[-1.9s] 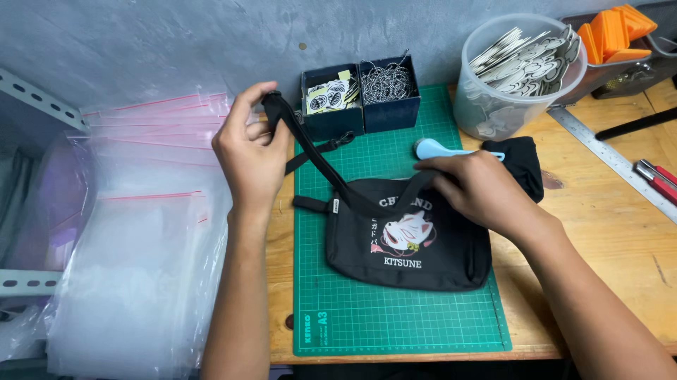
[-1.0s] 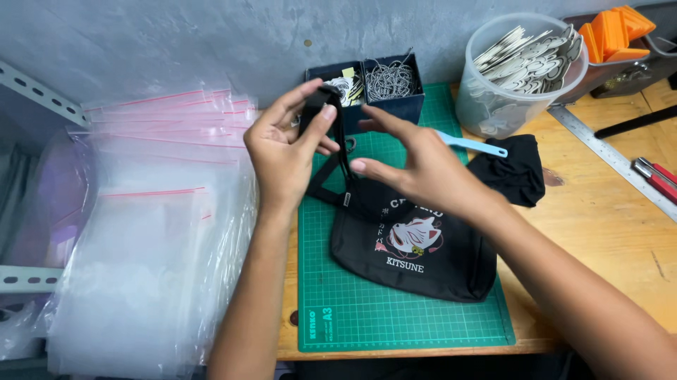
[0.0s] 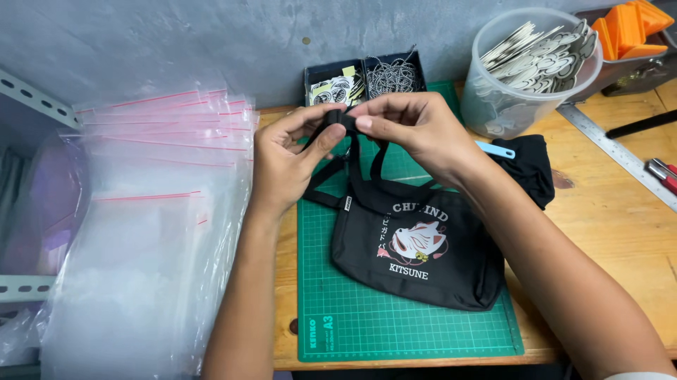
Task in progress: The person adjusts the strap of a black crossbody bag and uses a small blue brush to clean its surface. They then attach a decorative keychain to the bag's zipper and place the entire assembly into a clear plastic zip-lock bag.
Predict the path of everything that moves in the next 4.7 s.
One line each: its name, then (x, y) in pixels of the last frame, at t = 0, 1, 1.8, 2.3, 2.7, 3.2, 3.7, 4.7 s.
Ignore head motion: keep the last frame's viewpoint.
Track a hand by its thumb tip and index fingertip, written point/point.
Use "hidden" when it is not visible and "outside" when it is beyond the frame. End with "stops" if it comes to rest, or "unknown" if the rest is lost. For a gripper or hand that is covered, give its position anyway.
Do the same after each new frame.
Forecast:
left hand: (348, 127)/(342, 107) (301, 108)/(297, 95) (335, 115)/(332, 104) (384, 157)/(368, 119) (369, 154)/(357, 123) (356, 140)/(363, 131) (351, 161)/(342, 157) (365, 178)/(360, 166)
right hand: (357, 124)/(351, 112) (416, 115)/(406, 113) (392, 107)/(404, 121) (362, 130)/(355, 137) (369, 135)/(375, 145) (370, 126)/(370, 131) (377, 132)/(374, 132) (366, 154)/(364, 156)

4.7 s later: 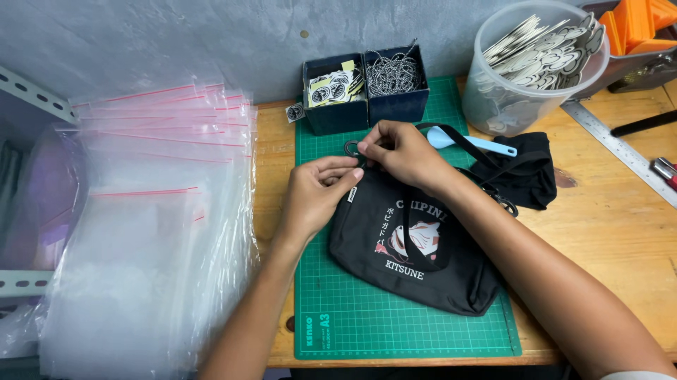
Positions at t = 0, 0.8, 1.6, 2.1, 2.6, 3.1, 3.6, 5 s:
black crossbody bag with fox print and strap: (413, 243) (402, 237) (402, 252) (402, 256) (396, 252) (383, 233) (375, 229) (364, 221)
left hand: (364, 173)/(359, 161) (351, 163)/(351, 155) (354, 177)/(349, 134) (324, 167)/(321, 170) (300, 163)/(315, 158) (265, 136)/(274, 145) (251, 131)/(259, 130) (183, 150)/(179, 166)
right hand: (365, 148)/(364, 150) (353, 154)/(343, 145) (352, 157)/(342, 169) (429, 139)/(422, 130) (457, 201)/(448, 183) (469, 173)/(464, 161) (487, 163)/(483, 128) (483, 135)/(494, 154)

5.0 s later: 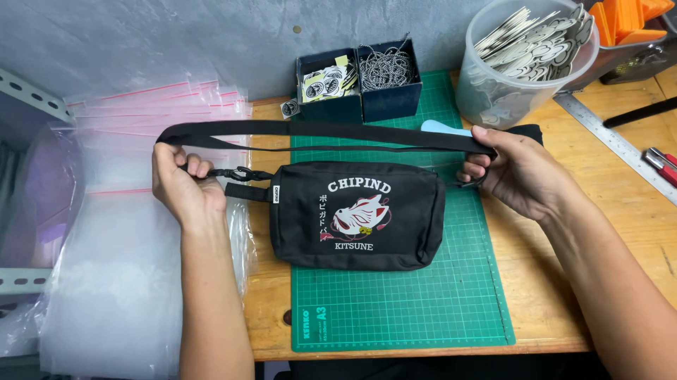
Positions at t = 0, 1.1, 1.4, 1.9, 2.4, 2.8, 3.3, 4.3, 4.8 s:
black crossbody bag with fox print and strap: (358, 216) (364, 219) (369, 219) (396, 239) (396, 237) (397, 236) (394, 235) (400, 249) (386, 239)
left hand: (177, 148)/(173, 164) (159, 138)/(166, 156) (170, 136)/(179, 143) (231, 134)/(240, 145) (295, 164)/(248, 115) (308, 157)/(301, 147) (322, 172)/(341, 144) (322, 184)/(310, 182) (323, 173)/(310, 179)
right hand: (474, 129)/(485, 147) (475, 136)/(472, 135) (476, 142)/(475, 137) (471, 169)/(456, 172) (450, 184)/(450, 172) (393, 170)/(399, 148) (376, 169)/(371, 165) (389, 155)/(388, 151) (400, 178)/(397, 166)

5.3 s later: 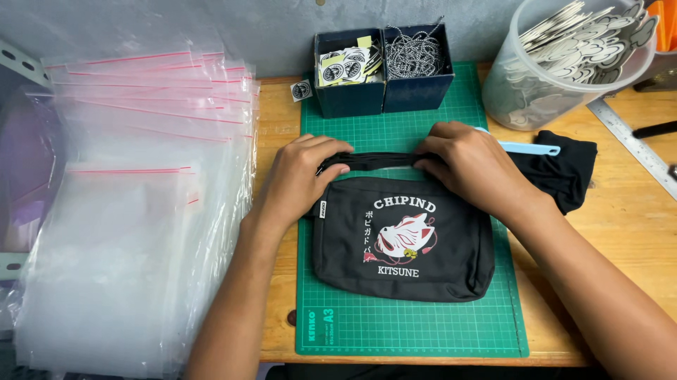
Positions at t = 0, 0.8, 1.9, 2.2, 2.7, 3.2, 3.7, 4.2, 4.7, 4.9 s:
black crossbody bag with fox print and strap: (403, 239) (398, 233) (404, 239) (398, 236) (407, 247) (400, 244) (403, 235) (385, 212) (378, 195) (377, 198)
left hand: (345, 169)/(356, 153) (338, 165)/(341, 145) (374, 199)/(372, 188) (381, 187)/(365, 175) (388, 189)/(367, 189) (386, 188)/(369, 182) (379, 182)/(365, 183) (362, 154)/(349, 165) (367, 170)/(371, 156) (367, 174)/(368, 167)
right hand: (422, 167)/(423, 155) (414, 167)/(411, 156) (425, 166)/(432, 162) (437, 182)/(432, 179) (431, 194)/(420, 199) (419, 194)/(415, 195) (412, 180)/(409, 175) (403, 157)/(393, 132) (386, 170)/(382, 156) (384, 175)/(383, 154)

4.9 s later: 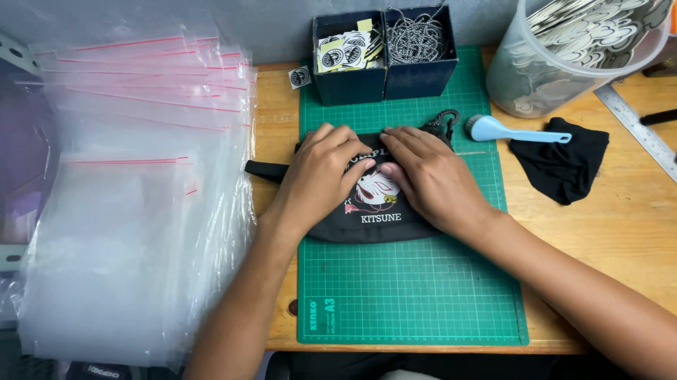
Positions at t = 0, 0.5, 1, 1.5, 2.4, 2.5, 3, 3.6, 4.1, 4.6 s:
black crossbody bag with fox print and strap: (377, 187) (381, 187) (384, 180) (382, 185) (377, 180) (390, 178) (411, 176) (413, 173) (413, 174) (415, 168)
small light blue brush: (514, 133) (514, 133) (494, 129) (441, 232) (424, 159) (407, 162) (383, 223) (396, 178) (422, 211) (370, 187)
left hand: (367, 162)/(368, 155) (371, 176)/(372, 148) (381, 236)/(375, 180) (390, 249)/(385, 176) (337, 200)/(310, 141) (326, 190)/(317, 141) (326, 172)/(329, 139) (358, 235)/(354, 223) (354, 221)/(342, 229) (359, 231)/(323, 221)
right hand: (384, 164)/(383, 142) (381, 176)/(381, 139) (500, 129)/(492, 121) (436, 247)/(408, 209) (435, 168)/(415, 138) (413, 173)/(405, 157) (391, 226)/(370, 220) (400, 184)/(390, 173) (430, 212)/(419, 216) (383, 194)/(369, 186)

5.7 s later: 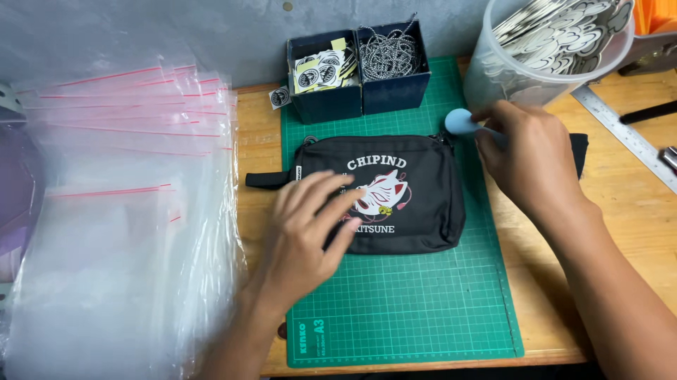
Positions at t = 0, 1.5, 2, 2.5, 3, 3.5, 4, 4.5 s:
black crossbody bag with fox print and strap: (378, 194) (376, 222) (380, 225) (376, 226) (380, 222) (378, 227) (360, 221) (358, 221)
left hand: (358, 218)/(361, 191) (322, 185)/(318, 162) (291, 177)/(294, 162) (295, 183)/(285, 176) (328, 206)/(331, 177) (430, 215)/(429, 168) (413, 215)/(429, 186) (407, 218)/(433, 194)
right hand: (480, 136)/(477, 120) (382, 173)/(380, 165) (388, 178)/(383, 167) (385, 167)/(385, 165) (456, 150)/(449, 149) (443, 172)/(450, 171) (450, 201)/(438, 192) (444, 196)/(446, 189)

